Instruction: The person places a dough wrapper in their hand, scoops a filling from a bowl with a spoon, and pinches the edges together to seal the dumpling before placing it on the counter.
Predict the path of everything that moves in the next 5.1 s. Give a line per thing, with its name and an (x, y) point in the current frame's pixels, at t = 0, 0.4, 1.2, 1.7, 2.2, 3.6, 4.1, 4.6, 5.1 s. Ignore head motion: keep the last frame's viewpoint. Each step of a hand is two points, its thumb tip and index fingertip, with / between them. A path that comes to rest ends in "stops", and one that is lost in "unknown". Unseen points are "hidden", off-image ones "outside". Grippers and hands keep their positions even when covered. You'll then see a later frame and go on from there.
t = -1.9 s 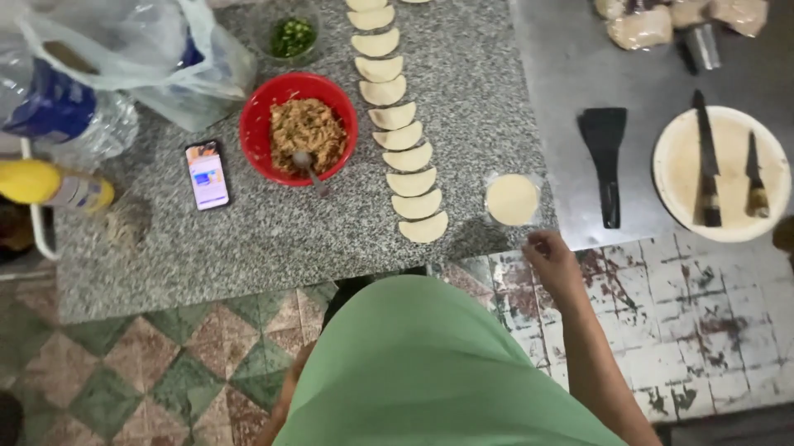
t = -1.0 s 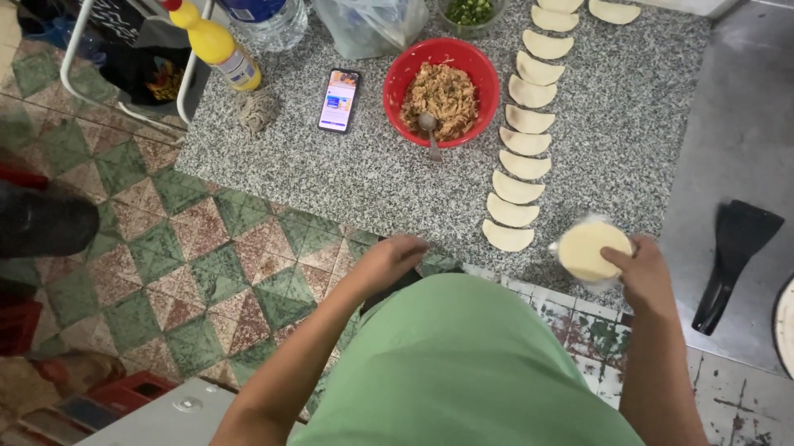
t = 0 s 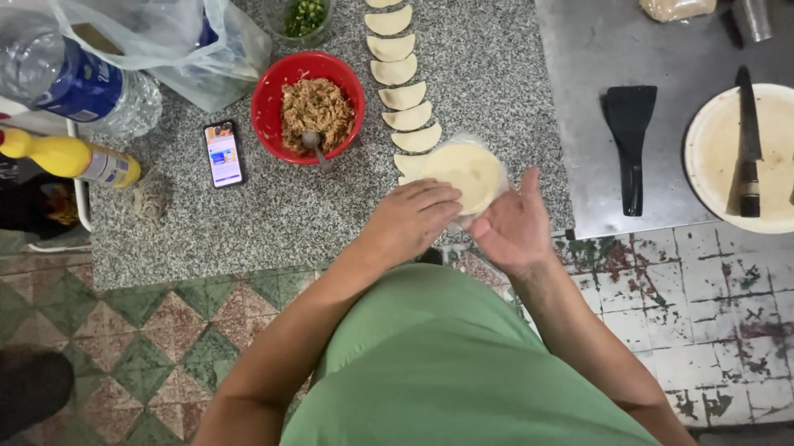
stack of round dough wrappers: (466, 176) (467, 182) (467, 209) (476, 211) (540, 202) stops
single dough dumpling wrapper: hidden hidden (461, 195) (427, 193) (434, 213) (364, 184) (491, 164) (471, 201) (259, 150)
clear plastic separator sheet: hidden hidden (454, 186) (426, 190) (442, 200) (349, 177) (154, 17) (179, 5) (142, 19)
left hand: (459, 221)/(461, 209) (462, 223)/(462, 210) (453, 208)/(445, 193) (412, 191)/(409, 190) (420, 210)/(425, 193) (355, 181)/(360, 180) (140, 16)/(133, 4) (183, 31)/(193, 18) (241, 122)/(270, 118)
right hand: (541, 160)/(472, 153) (538, 171)/(473, 161) (469, 221)/(469, 195) (486, 213)/(492, 195) (509, 200)/(520, 168) (353, 158)/(351, 168) (509, 170)/(516, 148) (469, 211)/(482, 201) (263, 144)/(267, 120)

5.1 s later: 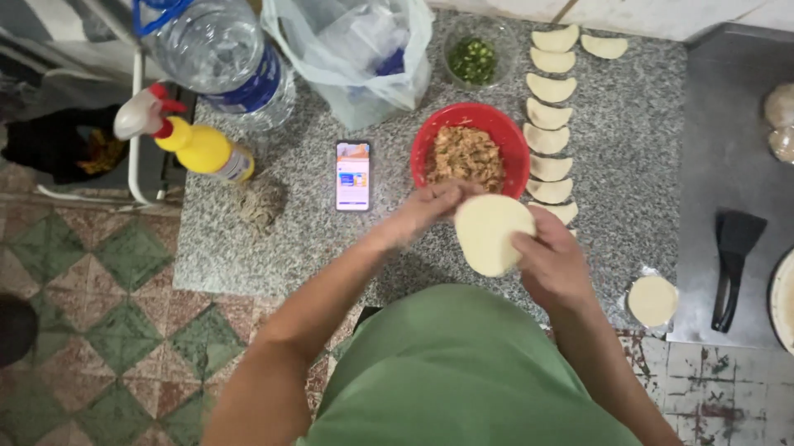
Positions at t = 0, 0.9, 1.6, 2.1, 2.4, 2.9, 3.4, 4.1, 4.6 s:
single dough dumpling wrapper: (494, 234) (428, 212) (403, 220) (414, 220) (416, 219) (410, 219) (438, 183) (448, 173) (445, 177)
metal spoon: hidden hidden (480, 189) (461, 195) (462, 196) (468, 203) (492, 182) (474, 192) (478, 187)
left hand: (460, 188)/(481, 188) (407, 178)/(440, 189) (379, 196)/(409, 193) (386, 199)/(420, 192) (389, 202)/(420, 192) (382, 198)/(413, 189) (405, 159)/(428, 151) (419, 152)/(451, 144) (413, 157)/(446, 149)
right hand: (509, 235)/(507, 204) (444, 198)/(442, 169) (502, 218)/(490, 206) (473, 211)/(464, 204) (482, 221)/(468, 205) (490, 218)/(483, 204) (520, 206)/(509, 189) (504, 233)/(493, 209) (504, 224)/(490, 199)

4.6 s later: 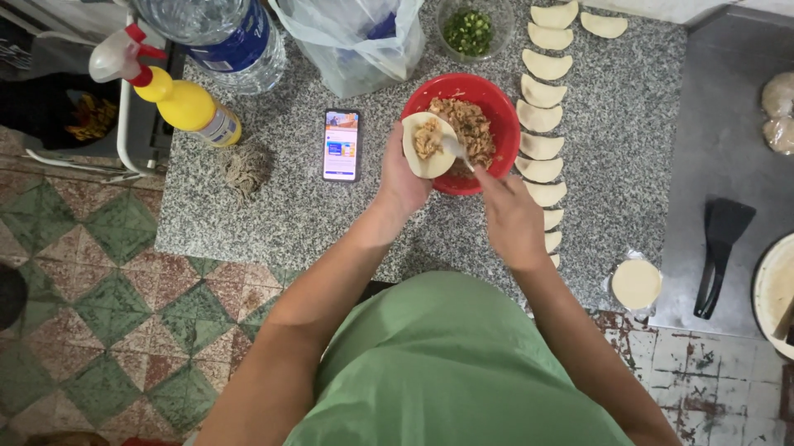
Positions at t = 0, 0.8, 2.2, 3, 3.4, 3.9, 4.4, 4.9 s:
single dough dumpling wrapper: (429, 145) (426, 143) (378, 165) (392, 169) (377, 169) (418, 151) (422, 139) (426, 142)
metal spoon: (463, 156) (457, 147) (459, 154) (457, 173) (458, 176) (445, 156) (444, 168) (461, 143)
left hand: (397, 122)/(431, 116) (394, 118)/(428, 111) (349, 142)/(376, 134) (365, 150)/(390, 140) (349, 148)/(376, 138) (389, 122)/(421, 118) (388, 112)/(424, 108) (393, 115)/(428, 109)
right hand: (486, 192)/(472, 165) (475, 182)/(470, 162) (486, 174)/(468, 171) (476, 182)/(464, 176) (481, 185)/(471, 177) (465, 176)/(455, 160) (473, 203)/(460, 176) (482, 180)/(469, 157)

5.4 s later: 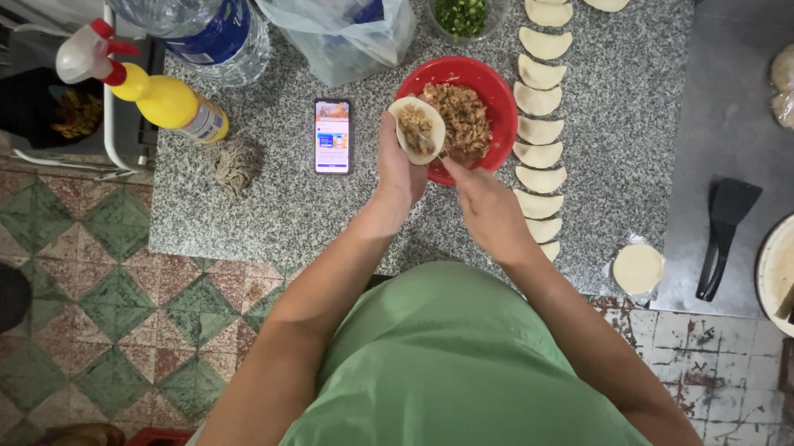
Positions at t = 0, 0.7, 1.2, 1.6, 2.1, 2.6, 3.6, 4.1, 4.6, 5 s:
single dough dumpling wrapper: (416, 130) (417, 132) (419, 133) (420, 130) (423, 129) (425, 140) (414, 138) (383, 148) (389, 171) (430, 187)
metal spoon: (435, 151) (444, 157) (455, 162) (453, 158) (446, 148) (444, 144) (443, 160) (473, 144) (448, 158) (465, 167)
left hand: (383, 111)/(413, 101) (385, 109)/(415, 99) (382, 111)/(419, 101) (383, 108)/(422, 99) (385, 108)/(422, 99) (387, 111)/(428, 103) (372, 116)/(413, 105) (348, 132)/(385, 116) (348, 146)/(396, 135) (405, 158)/(435, 161)
right hand: (462, 186)/(447, 158) (467, 180)/(452, 160) (487, 188)/(470, 168) (490, 186)/(471, 166) (474, 193)/(463, 164) (471, 179)/(457, 153) (459, 183)/(450, 154) (499, 178)/(487, 155) (450, 168)/(451, 155) (454, 179)/(452, 183)

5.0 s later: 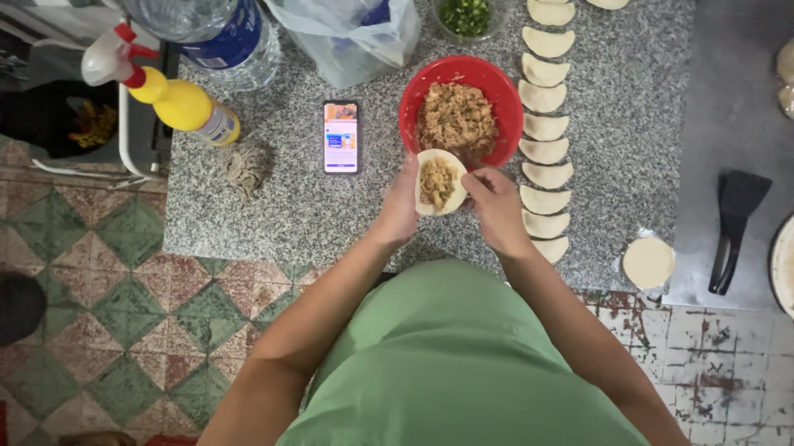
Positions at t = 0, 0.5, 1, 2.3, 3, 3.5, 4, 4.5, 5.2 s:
single dough dumpling wrapper: (439, 182) (468, 181) (487, 179) (464, 197) (467, 204) (471, 213) (473, 209) (473, 209) (478, 201)
left hand: (414, 154)/(443, 157) (451, 175)/(464, 164) (477, 188)/(484, 173) (458, 183)/(465, 180) (465, 194)/(468, 187) (470, 203)/(467, 198) (464, 194)/(469, 185) (465, 203)/(463, 195) (463, 203)/(467, 187)
right hand: (463, 173)/(461, 178) (474, 187)/(478, 183) (470, 186)/(474, 170) (479, 194)/(480, 192) (477, 197)/(475, 197) (481, 202)/(477, 206) (487, 203)/(482, 206) (486, 202)/(482, 205) (497, 193)/(493, 197)

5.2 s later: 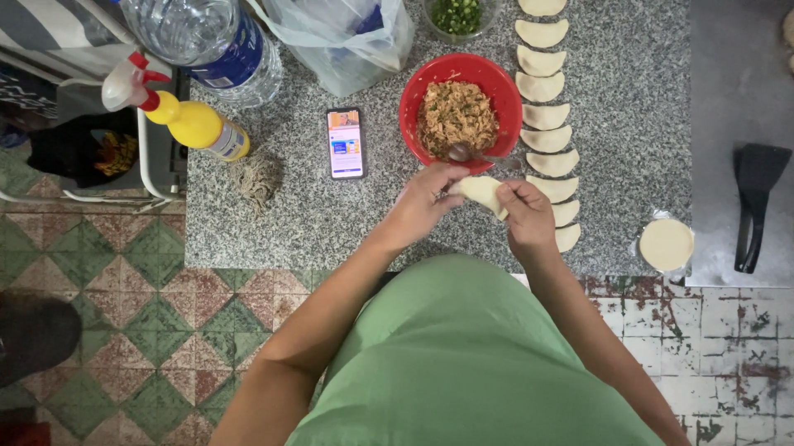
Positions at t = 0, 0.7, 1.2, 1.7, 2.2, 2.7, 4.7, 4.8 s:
single dough dumpling wrapper: (480, 193) (485, 195) (483, 196) (481, 199) (490, 197) (515, 200) (603, 1) (599, 5)
left hand: (464, 196)/(467, 181) (462, 195)/(465, 186) (471, 188)/(471, 182) (474, 188)/(474, 185) (485, 192)/(484, 192) (513, 190)/(516, 188) unknown
right hand: (499, 184)/(496, 189) (501, 185)/(500, 191) (496, 188)/(495, 191) (492, 190)/(485, 190) (493, 199)/(495, 186) (528, 204)/(529, 199) (617, 12)/outside (611, 16)/outside

